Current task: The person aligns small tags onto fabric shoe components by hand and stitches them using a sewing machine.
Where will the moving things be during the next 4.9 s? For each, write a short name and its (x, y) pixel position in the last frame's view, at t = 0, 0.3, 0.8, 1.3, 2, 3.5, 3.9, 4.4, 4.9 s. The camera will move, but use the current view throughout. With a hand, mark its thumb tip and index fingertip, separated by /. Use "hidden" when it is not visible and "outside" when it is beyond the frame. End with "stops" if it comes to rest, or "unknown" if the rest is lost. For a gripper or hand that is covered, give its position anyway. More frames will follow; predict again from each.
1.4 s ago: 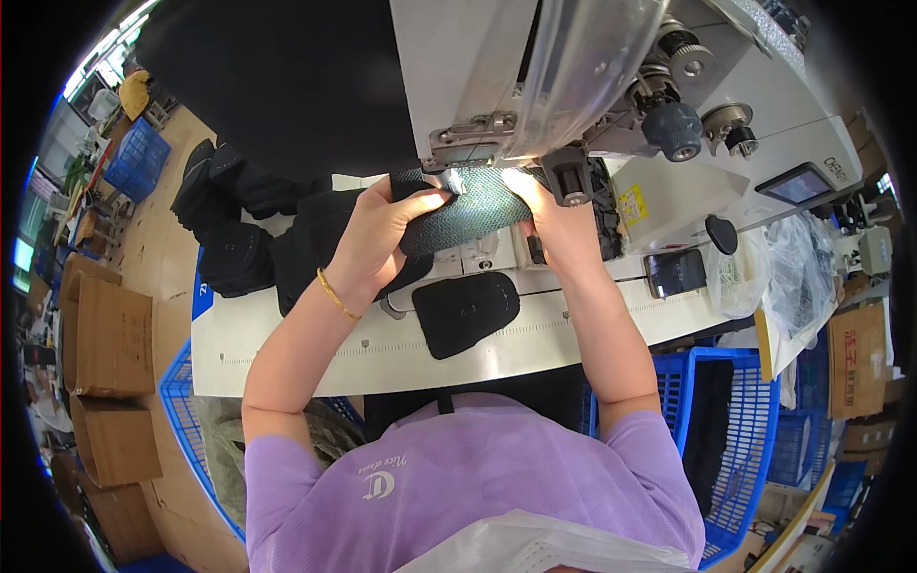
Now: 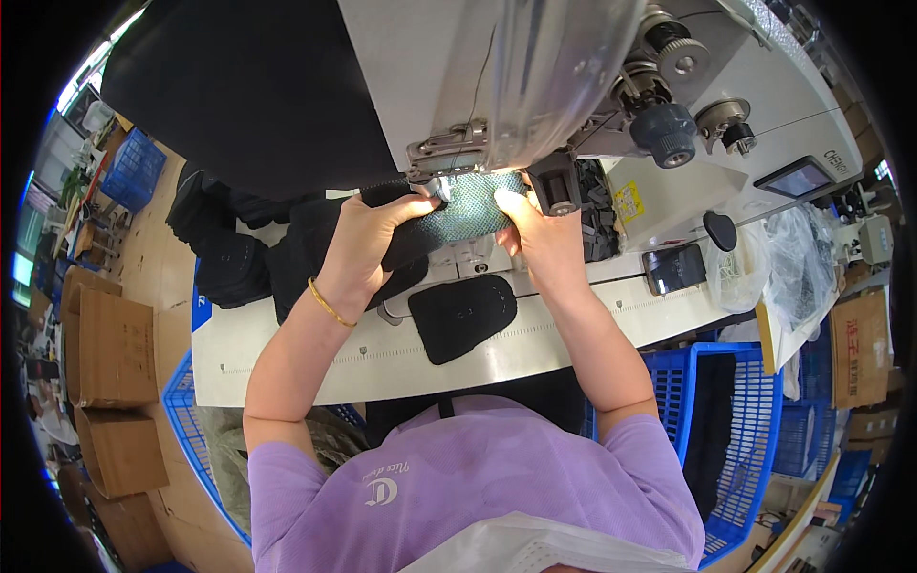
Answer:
black mesh shoe piece: (444, 212) (443, 212) (444, 217) (381, 217) (321, 247) stops
black mesh shoe piece: (463, 315) (463, 315) (463, 315) (463, 315) (482, 336) (463, 309) (455, 249) (455, 215) (452, 216)
small gray tag: hidden hidden hidden hidden hidden (462, 307) (445, 245) (446, 192) hidden
left hand: (427, 200)/(426, 194) (426, 200)/(425, 192) (371, 178)/(393, 173) (362, 212)/(351, 186) (470, 341)/(462, 293) (447, 305)/(445, 296) (433, 246)/(433, 233) (429, 198)/(431, 191) (405, 184)/(418, 184)
right hand: (505, 195)/(495, 181) (506, 196)/(494, 176) (510, 198)/(502, 176) (570, 191)/(568, 189) (523, 260)/(518, 253) (514, 288)/(499, 282) (512, 222)/(502, 208) (505, 179)/(507, 176) (513, 176)/(502, 171)

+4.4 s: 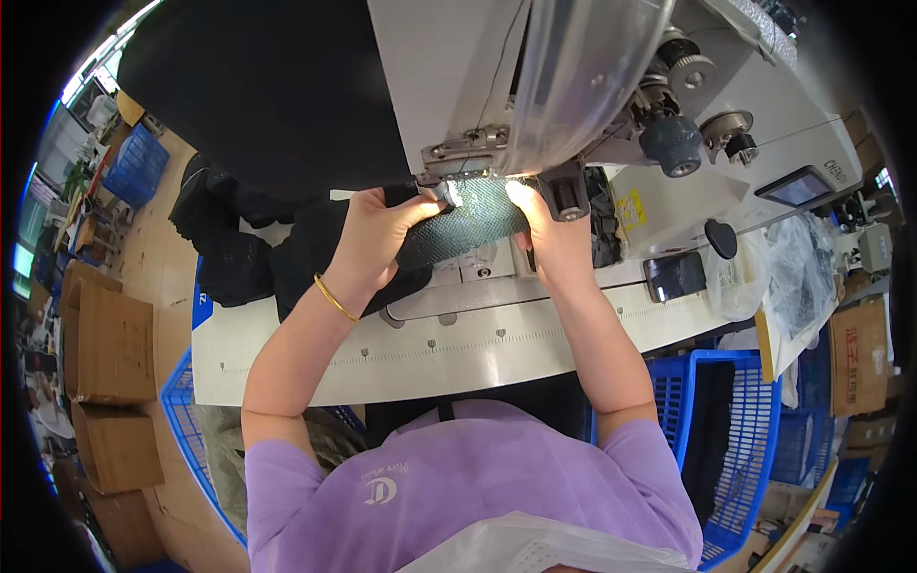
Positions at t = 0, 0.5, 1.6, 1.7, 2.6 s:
black mesh shoe piece: (461, 219) (458, 220) (458, 256) (453, 234) (456, 216)
small gray tag: (451, 196) hidden (459, 251) (455, 227) hidden
left hand: (435, 202)/(437, 195) (411, 188)/(424, 188) (450, 255)/(448, 237) (441, 230)/(437, 218) (433, 199)/(433, 192)
right hand: (511, 184)/(512, 182) (518, 182)/(508, 176) (510, 244)/(502, 215) (510, 225)/(502, 199) (505, 204)/(497, 187)

